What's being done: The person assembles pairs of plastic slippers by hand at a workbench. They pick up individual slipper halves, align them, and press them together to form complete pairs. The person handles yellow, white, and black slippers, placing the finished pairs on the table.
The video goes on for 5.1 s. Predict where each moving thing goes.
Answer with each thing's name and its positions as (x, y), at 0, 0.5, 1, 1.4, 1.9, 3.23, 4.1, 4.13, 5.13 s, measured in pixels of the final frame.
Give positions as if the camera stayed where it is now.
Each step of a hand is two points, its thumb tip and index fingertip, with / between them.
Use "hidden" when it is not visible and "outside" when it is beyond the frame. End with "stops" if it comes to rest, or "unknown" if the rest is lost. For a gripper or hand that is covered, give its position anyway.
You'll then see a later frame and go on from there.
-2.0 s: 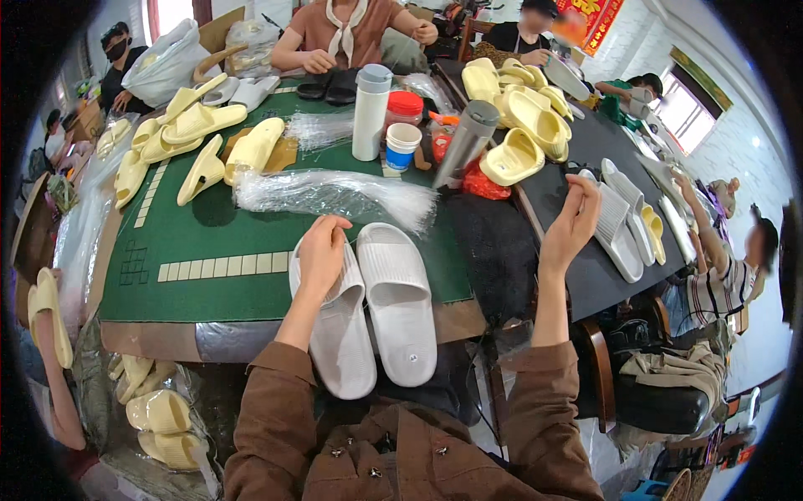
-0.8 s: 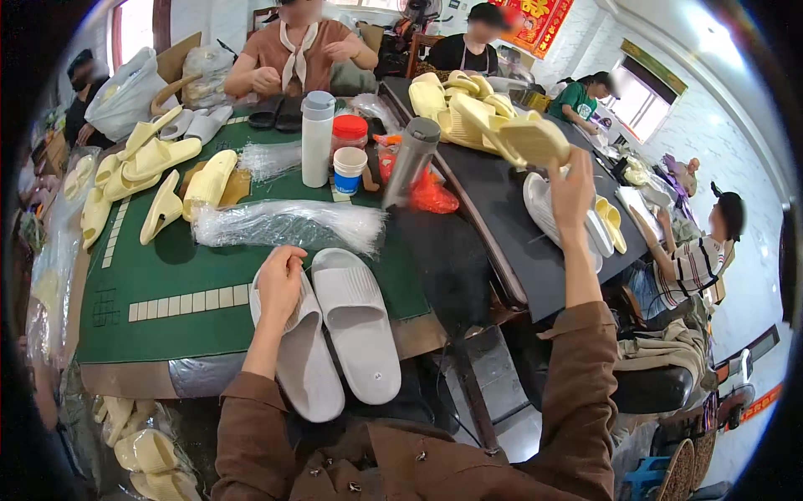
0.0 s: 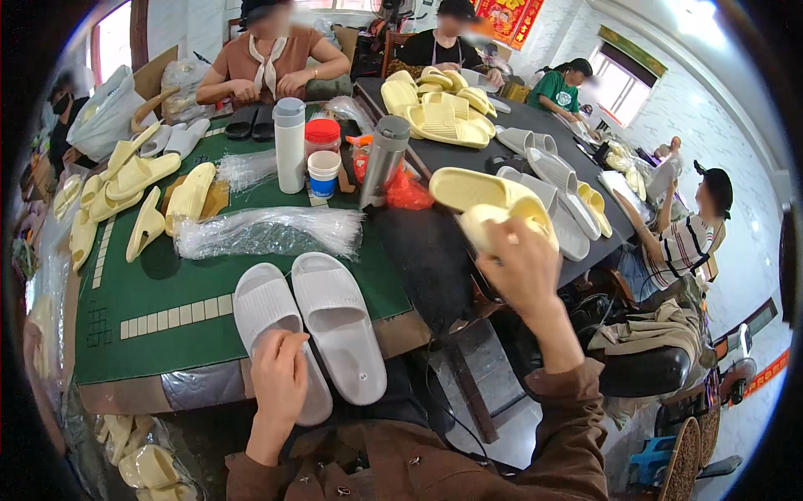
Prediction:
white slipper, left foot: (277, 331) (277, 334) (238, 339) (106, 351) (91, 356) (60, 340) hidden hidden hidden
white slipper, right foot: (339, 326) (339, 326) (318, 328) (139, 333) (116, 330) hidden hidden hidden hidden
yellow slipper, right foot: (502, 230) (495, 257) (492, 260) (495, 258) (461, 278) (345, 309) (315, 327) stops
yellow slipper, left foot: (489, 197) (489, 197) (478, 198) (483, 196) (416, 219) (295, 308) (260, 336) stops
thin clear plastic tie: hidden hidden hidden hidden hidden (371, 242) (183, 304) (207, 334) (289, 341)
left hand: (297, 350)/(301, 340) (310, 371)/(297, 336) (302, 354)/(291, 323) (131, 347)/(124, 329) (124, 344)/(114, 329) (334, 305)/(315, 291) (278, 333)/(268, 317) (271, 335)/(264, 319) (291, 379)/(306, 379)
right hand: (490, 249)/(496, 228) (471, 254)/(476, 238) (522, 235)/(503, 197) (517, 221)/(506, 207) (477, 238)/(470, 226) (379, 326)/(350, 308) (270, 341)/(243, 340) (274, 335)/(252, 334) (308, 319)/(298, 332)

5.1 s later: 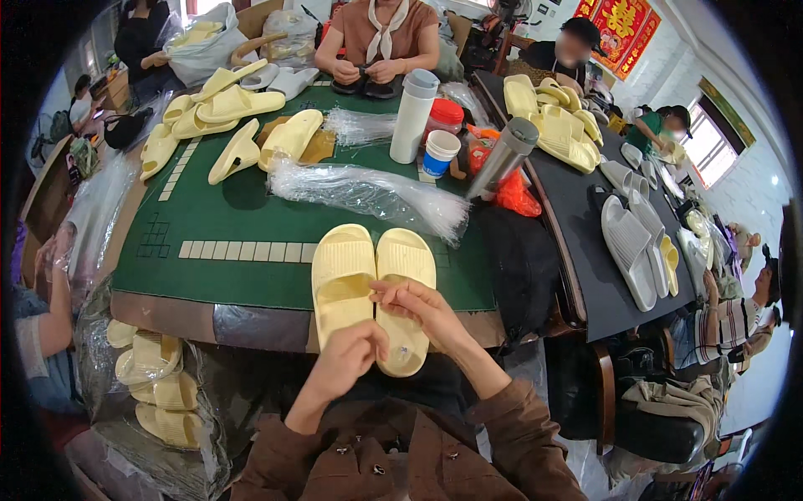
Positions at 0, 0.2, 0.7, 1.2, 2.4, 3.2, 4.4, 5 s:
thin clear plastic tie: (375, 307) (381, 314) (378, 318) (373, 325) (375, 279) (378, 280) (373, 234) (377, 214)
left hand: (364, 345)/(381, 349) (377, 357)/(394, 362) (379, 369)/(394, 374) (369, 338)/(381, 337) (384, 317)/(364, 272) (387, 294)/(369, 293) (389, 290)/(368, 291) (382, 224)/(381, 218)
right hand: (400, 290)/(385, 300) (406, 289)/(387, 295) (400, 296)/(384, 296) (393, 312)/(382, 307) (388, 287)/(392, 278) (392, 280)/(395, 273) (374, 216)/(374, 217) (387, 212)/(385, 210)

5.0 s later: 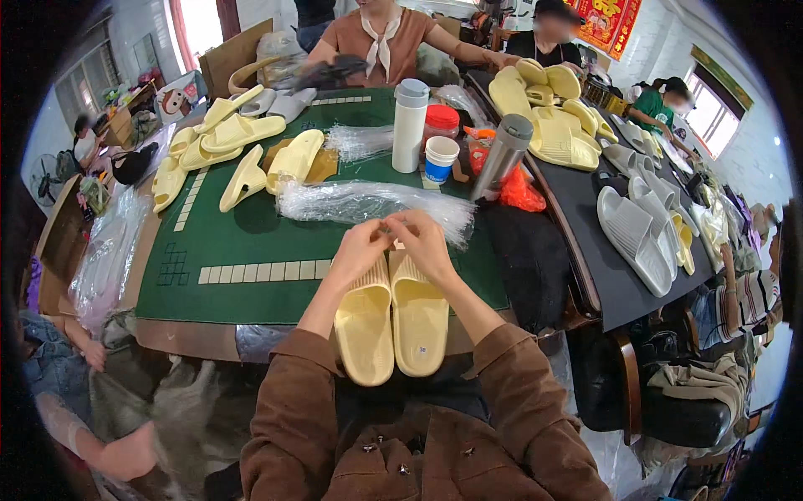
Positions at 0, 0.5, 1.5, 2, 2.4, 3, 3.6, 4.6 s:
white slipper, left foot: (634, 239) (634, 239) (634, 239) (634, 239) (634, 239) (634, 239) (629, 229) (603, 251)
white slipper, right foot: (655, 223) (655, 223) (655, 223) (655, 223) (655, 223) (655, 223) (655, 223) (620, 223)
left hand: (390, 234)/(389, 228) (376, 227)/(378, 228) (368, 231)/(372, 229) (376, 239)/(379, 238) (376, 240)/(379, 237) (379, 241)/(380, 239) (375, 242)/(377, 239) (396, 335)/(394, 302)
right hand: (393, 223)/(391, 221) (402, 219)/(399, 215) (392, 225)/(387, 223) (390, 230)/(385, 225) (386, 233)/(382, 226) (400, 220)/(394, 216) (649, 244)/(650, 239) (618, 263)/(616, 261)

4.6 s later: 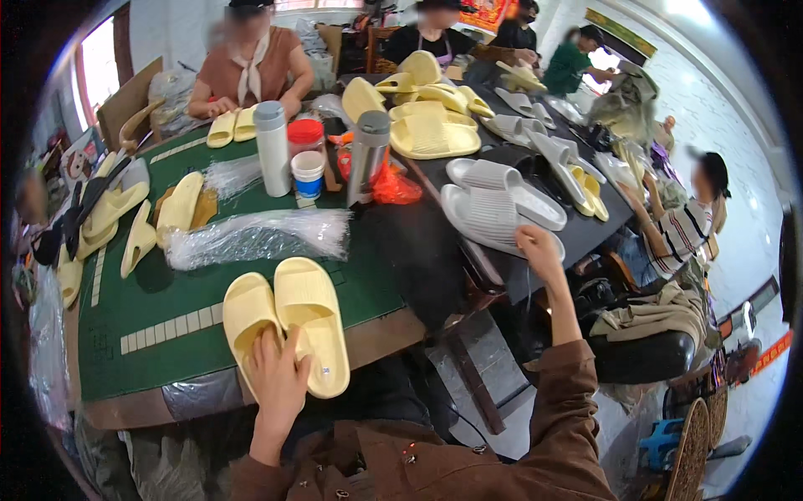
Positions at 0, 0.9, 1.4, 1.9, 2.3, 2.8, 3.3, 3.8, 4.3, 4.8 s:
yellow slipper, right foot: (311, 324) (117, 349) (116, 356) stops
yellow slipper, left foot: (257, 337) (98, 374) stops
white slipper, left foot: (494, 224) (495, 255) (319, 337) (275, 351) (272, 353) (272, 352) (279, 349) (281, 352) stops
white slipper, right foot: (506, 192) (508, 214) (366, 288) (323, 320) (330, 331) stops
left hand: (302, 362)/(288, 331) (113, 366)/(105, 352) (191, 347)/(180, 327) (266, 331)/(253, 307) (313, 317)/(300, 285) (315, 322)/(308, 296) (298, 290)/(295, 272) (281, 266)/(284, 258) (278, 268)/(281, 266) (274, 266)/(281, 261)
right hand: (515, 232)/(513, 230) (513, 226)/(513, 215) (342, 301)/(353, 291) (337, 313)/(326, 309) (537, 50)/outside (306, 234)/(309, 221) (310, 240)/(313, 229) (306, 242)/(310, 225) (307, 237)/(314, 220) (310, 232)/(301, 229)

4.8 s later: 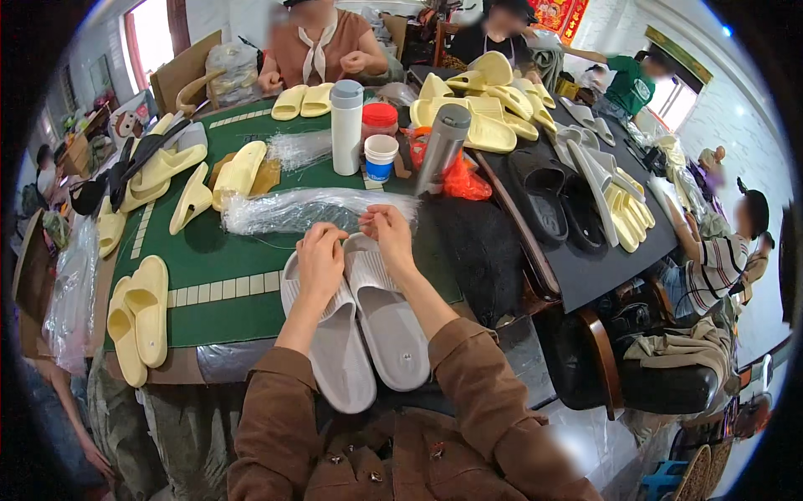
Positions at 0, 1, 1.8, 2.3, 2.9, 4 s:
thin clear plastic tie: (351, 230) (363, 228) (368, 227) (368, 224) (369, 223) hidden
left hand: (337, 241)/(344, 237) (349, 243)/(352, 239) (351, 242)/(354, 234) (349, 242)/(356, 229) (348, 242)/(355, 232) (340, 276)/(342, 257)
right hand: (377, 213)/(368, 209) (376, 214)/(368, 214) (382, 214)/(377, 210) (389, 212)/(383, 206) (392, 210)/(386, 205) (385, 209)/(378, 208)

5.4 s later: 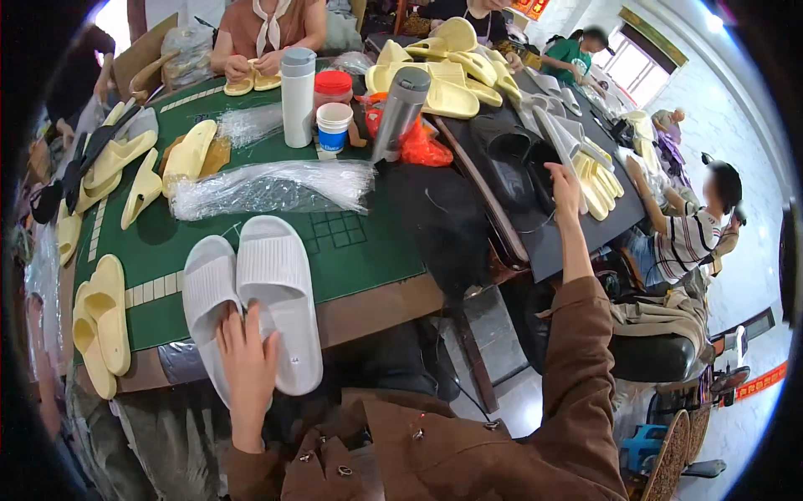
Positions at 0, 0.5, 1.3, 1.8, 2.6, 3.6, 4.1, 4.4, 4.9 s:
white slipper, left foot: (218, 316) (173, 324) (111, 328) stops
white slipper, right foot: (280, 303) (234, 303) (144, 300) stops
black slipper, left foot: (511, 167) (510, 158) (385, 266) (270, 310) (290, 307) stops
black slipper, right foot: (546, 175) (528, 149) (426, 228) (340, 284) stops
thin clear plastic tie: hidden hidden hidden hidden hidden (290, 232) (306, 310) (354, 341) (353, 355)
left hand: (273, 340)/(253, 307) (211, 334)/(203, 306) (165, 320)/(160, 301) (260, 319)/(237, 286) (292, 319)/(263, 279) (292, 313)/(281, 280) (266, 292)/(265, 286) (282, 347)/(281, 344) (308, 347)/(305, 346)
right hand: (550, 164)/(548, 162) (528, 160)/(541, 150) (414, 239)/(427, 229) (331, 282)/(330, 260) (565, 23)/outside (334, 227)/(322, 227) (376, 261)/(360, 271) (391, 241)/(379, 226) (356, 283)/(347, 274)

